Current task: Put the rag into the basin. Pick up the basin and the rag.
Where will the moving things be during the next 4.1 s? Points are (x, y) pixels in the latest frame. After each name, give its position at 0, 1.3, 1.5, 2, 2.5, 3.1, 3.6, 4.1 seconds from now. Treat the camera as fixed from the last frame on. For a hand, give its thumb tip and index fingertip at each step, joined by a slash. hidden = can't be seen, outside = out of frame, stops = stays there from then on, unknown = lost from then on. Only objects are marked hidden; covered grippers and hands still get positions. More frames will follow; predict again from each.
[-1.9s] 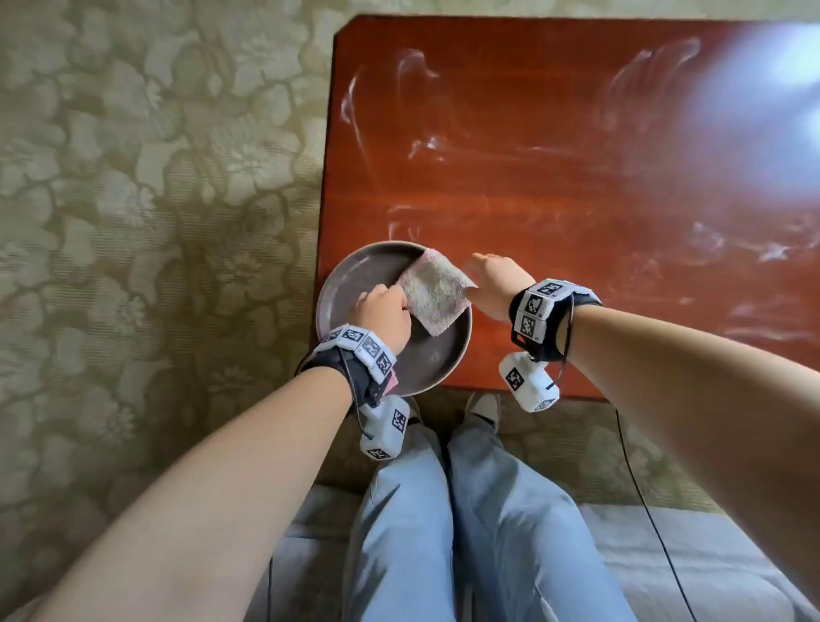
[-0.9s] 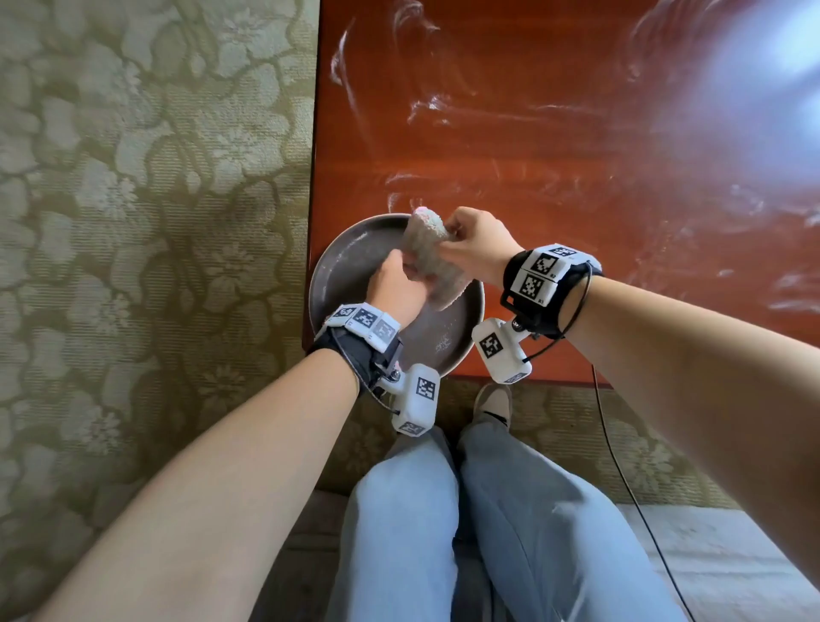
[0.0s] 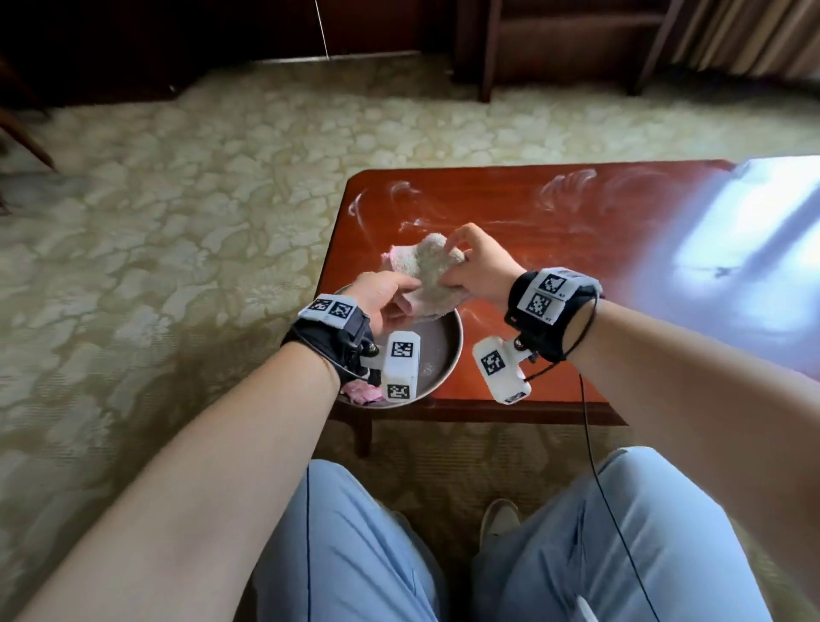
round dark gray basin: (395, 344) (395, 344) (395, 344) (390, 339) (386, 341) (399, 302) (489, 288) (560, 248)
grayish rag with pink trim: (427, 274) (480, 295) (484, 287) (452, 307) (452, 320) (480, 284) (611, 271) (740, 273)
folded pink rag: (361, 390) (361, 390) (361, 390) (361, 390) (351, 369) (361, 333) (455, 316) (537, 273)
left hand: (420, 288)/(414, 293) (483, 292)/(488, 278) (481, 284)/(475, 265) (324, 316)/(329, 314) (322, 360)/(313, 361) (322, 332)/(327, 322) (422, 297)/(427, 302) (506, 256)/(503, 263)
right hand: (445, 279)/(444, 254) (528, 293)/(499, 285) (498, 247)/(487, 290) (440, 301)/(446, 301) (442, 315)/(442, 310) (473, 280)/(478, 275) (605, 268)/(614, 270) (744, 279)/(776, 253)

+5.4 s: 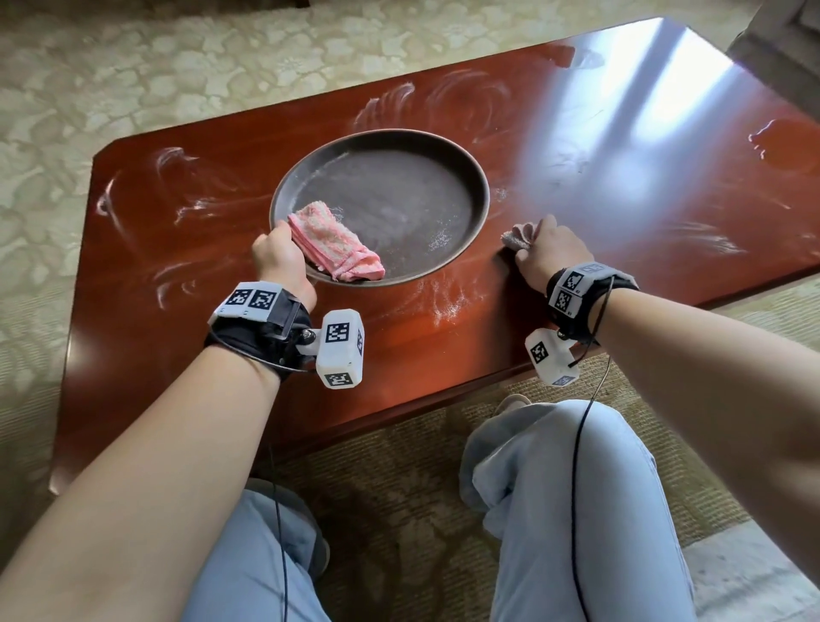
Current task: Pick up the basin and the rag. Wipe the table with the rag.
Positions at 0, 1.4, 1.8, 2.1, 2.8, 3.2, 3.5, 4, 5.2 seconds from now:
round dark gray basin: (379, 208) (300, 232) (346, 216) (404, 210) (368, 229) (312, 239) (271, 249) (254, 245) (356, 186)
grayish rag with pink trim: (519, 239) hidden (485, 265) (550, 278) (508, 289) (436, 308) (384, 321) (363, 327) (502, 230)
folded pink rag: (334, 244) (271, 267) (298, 252) (343, 244) (320, 258) (282, 268) (252, 279) (229, 278) (311, 231)
left hand: (285, 225)/(296, 229) (197, 256)/(214, 260) (242, 249)/(262, 248) (307, 245)/(319, 239) (269, 257)/(285, 253) (215, 273)/(229, 270) (170, 284)/(185, 282) (143, 283)/(164, 279) (266, 218)/(280, 217)
right hand: (522, 249)/(540, 238) (405, 305)/(390, 287) (486, 245)/(484, 262) (542, 258)/(548, 276) (518, 332)/(523, 287) (444, 332)/(449, 300) (389, 329)/(388, 304) (353, 308)/(358, 303) (512, 270)/(509, 226)

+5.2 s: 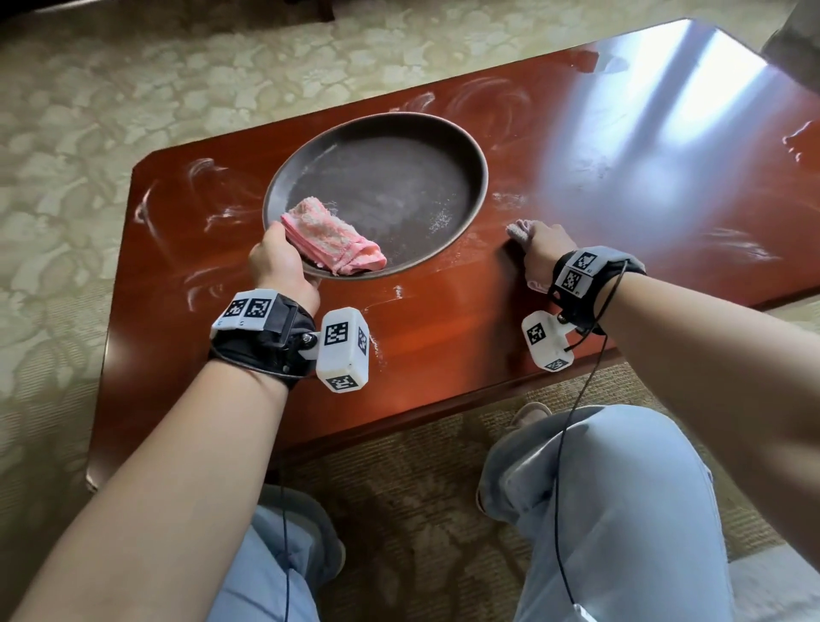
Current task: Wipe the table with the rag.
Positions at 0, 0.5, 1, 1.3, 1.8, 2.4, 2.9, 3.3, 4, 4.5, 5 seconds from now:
round dark gray basin: (375, 195) (316, 204) (266, 219) (260, 219) (370, 175) (367, 164) (302, 179) (267, 192) (262, 172) (277, 173) (238, 186)
grayish rag with pink trim: (520, 237) (435, 253) (364, 290) (341, 302) (478, 236) (499, 212) (415, 222) (354, 261) (389, 232) (434, 197) (371, 212)
folded pink rag: (332, 239) (275, 250) (227, 267) (216, 267) (325, 220) (330, 208) (268, 222) (236, 237) (229, 221) (246, 216) (211, 230)
left hand: (289, 226)/(302, 225) (224, 240)/(240, 237) (167, 260)/(185, 257) (154, 257)/(172, 253) (277, 207)/(292, 206) (285, 200)/(299, 198) (218, 215)/(231, 215) (178, 230)/(191, 229) (176, 214)/(187, 218) (197, 208)/(210, 214) (158, 227)/(172, 227)
right hand: (530, 277)/(528, 233) (452, 278)/(440, 246) (368, 302)/(354, 279) (339, 314)/(327, 295) (477, 230)/(475, 232) (515, 250)/(508, 222) (423, 235)/(420, 222) (357, 267)/(338, 252) (386, 226)/(382, 230) (448, 224)/(443, 204) (376, 219)/(368, 204)

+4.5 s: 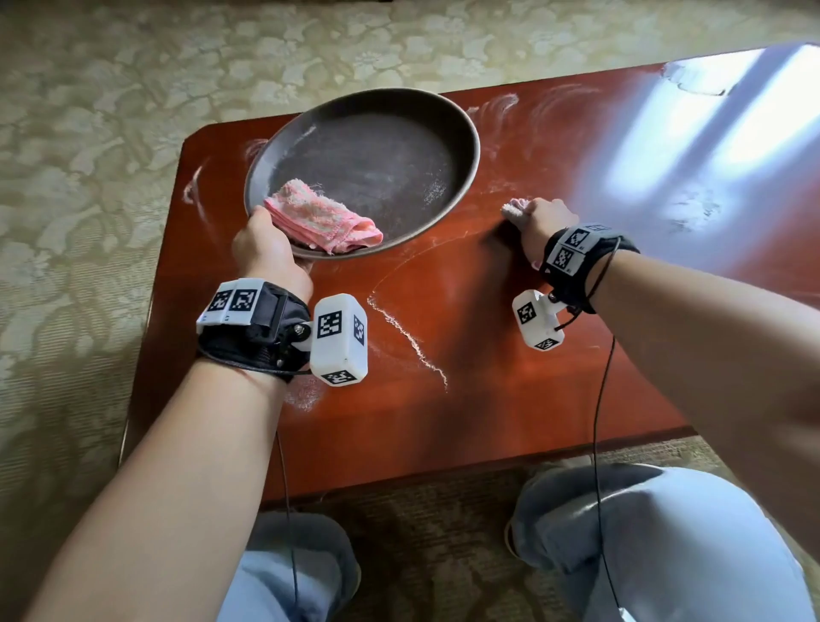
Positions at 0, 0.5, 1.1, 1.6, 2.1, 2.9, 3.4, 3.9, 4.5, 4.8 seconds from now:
round dark gray basin: (363, 173) (316, 183) (272, 190) (259, 180) (337, 183) (274, 185) (194, 204) (179, 238) (166, 231) (150, 230)
grayish rag with pink trim: (516, 214) (443, 222) (349, 286) (410, 245) (502, 223) (352, 285) (397, 232) (378, 233) (323, 259) (302, 306)
folded pink rag: (322, 218) (279, 229) (238, 242) (220, 237) (296, 231) (237, 239) (167, 262) (164, 290) (155, 283) (140, 281)
left hand: (269, 204)/(283, 212) (224, 220)/(238, 221) (172, 234)/(190, 240) (146, 227)/(170, 235) (240, 217)/(255, 223) (169, 232)/(187, 236) (100, 264)/(118, 267) (91, 297)/(115, 295) (80, 293)/(108, 292) (63, 294)/(92, 292)
right hand: (529, 247)/(524, 222) (449, 231)/(439, 212) (361, 285)/(325, 276) (387, 225)/(414, 251) (510, 247)/(490, 216) (357, 283)/(336, 273) (383, 233)/(412, 232) (384, 244)/(397, 232) (334, 258)/(326, 254) (315, 302)/(298, 294)

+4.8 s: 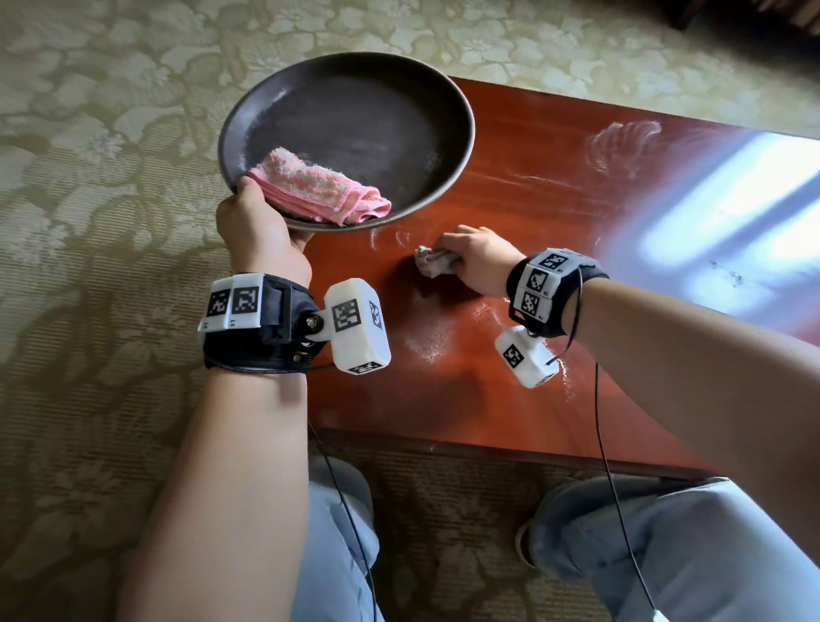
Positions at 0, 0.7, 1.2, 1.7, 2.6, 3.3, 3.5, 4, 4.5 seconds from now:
round dark gray basin: (347, 141) (308, 134) (291, 135) (271, 137) (238, 133) (211, 136) (208, 135) (184, 107) (169, 98)
grayish rag with pink trim: (434, 262) (482, 201) (439, 200) (380, 213) (400, 217) (359, 188) (349, 196) (327, 249) (378, 322)
folded pink rag: (318, 189) (288, 185) (275, 184) (258, 185) (227, 184) (204, 187) (203, 187) (188, 163) (184, 156)
left hand: (256, 177)/(269, 185) (223, 179)/(237, 186) (213, 182)/(225, 189) (191, 185)/(205, 192) (153, 188)/(171, 192) (134, 192)/(152, 195) (129, 192)/(149, 195) (128, 183)/(144, 173) (126, 183)/(138, 170)
right hand: (451, 261)/(432, 249) (482, 201)/(483, 203) (452, 212)/(448, 193) (389, 212)/(368, 201) (423, 218)/(397, 208) (371, 193)/(365, 179) (353, 194)/(342, 185) (341, 245)/(309, 240) (397, 308)/(365, 312)

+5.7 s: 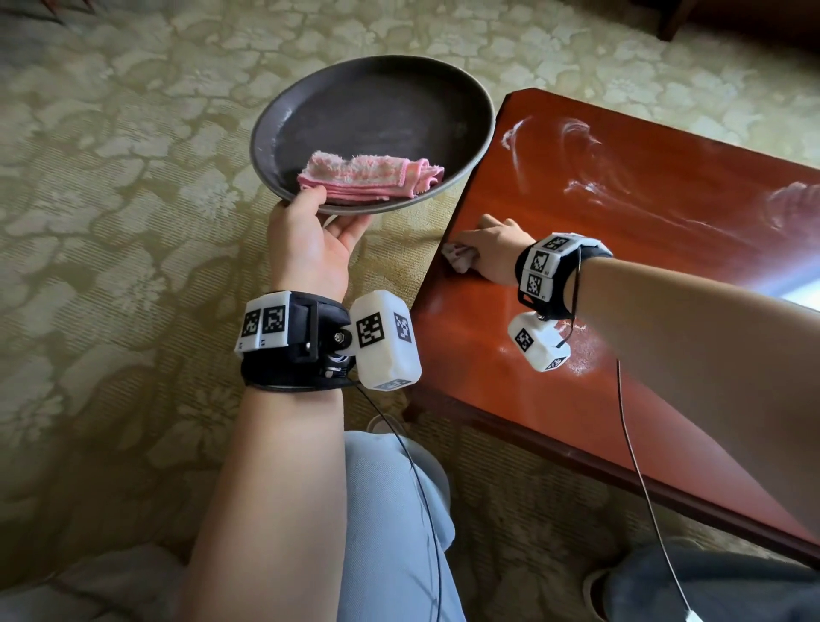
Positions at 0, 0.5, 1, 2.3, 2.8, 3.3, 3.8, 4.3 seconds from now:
round dark gray basin: (373, 135) (393, 132) (447, 140) (349, 174) (451, 164) (571, 165) (508, 159) (404, 174)
grayish rag with pink trim: (459, 255) (466, 330) (550, 366) (437, 354) (504, 371) (618, 369) (546, 318) (431, 343)
folded pink rag: (369, 177) (385, 179) (434, 189) (344, 217) (436, 210) (543, 206) (488, 202) (394, 214)
left hand: (326, 195)/(331, 182) (336, 198)/(341, 182) (377, 205)/(386, 191) (290, 238)/(300, 223) (379, 224)/(385, 209) (493, 214)/(495, 202) (434, 212)/(444, 199) (344, 230)/(351, 214)
right hand: (472, 254)/(445, 245) (482, 318)/(447, 322) (562, 361)/(535, 369) (449, 346)/(418, 348) (518, 356)/(484, 363) (634, 362)/(602, 362) (560, 311)/(531, 314) (437, 333)/(412, 344)

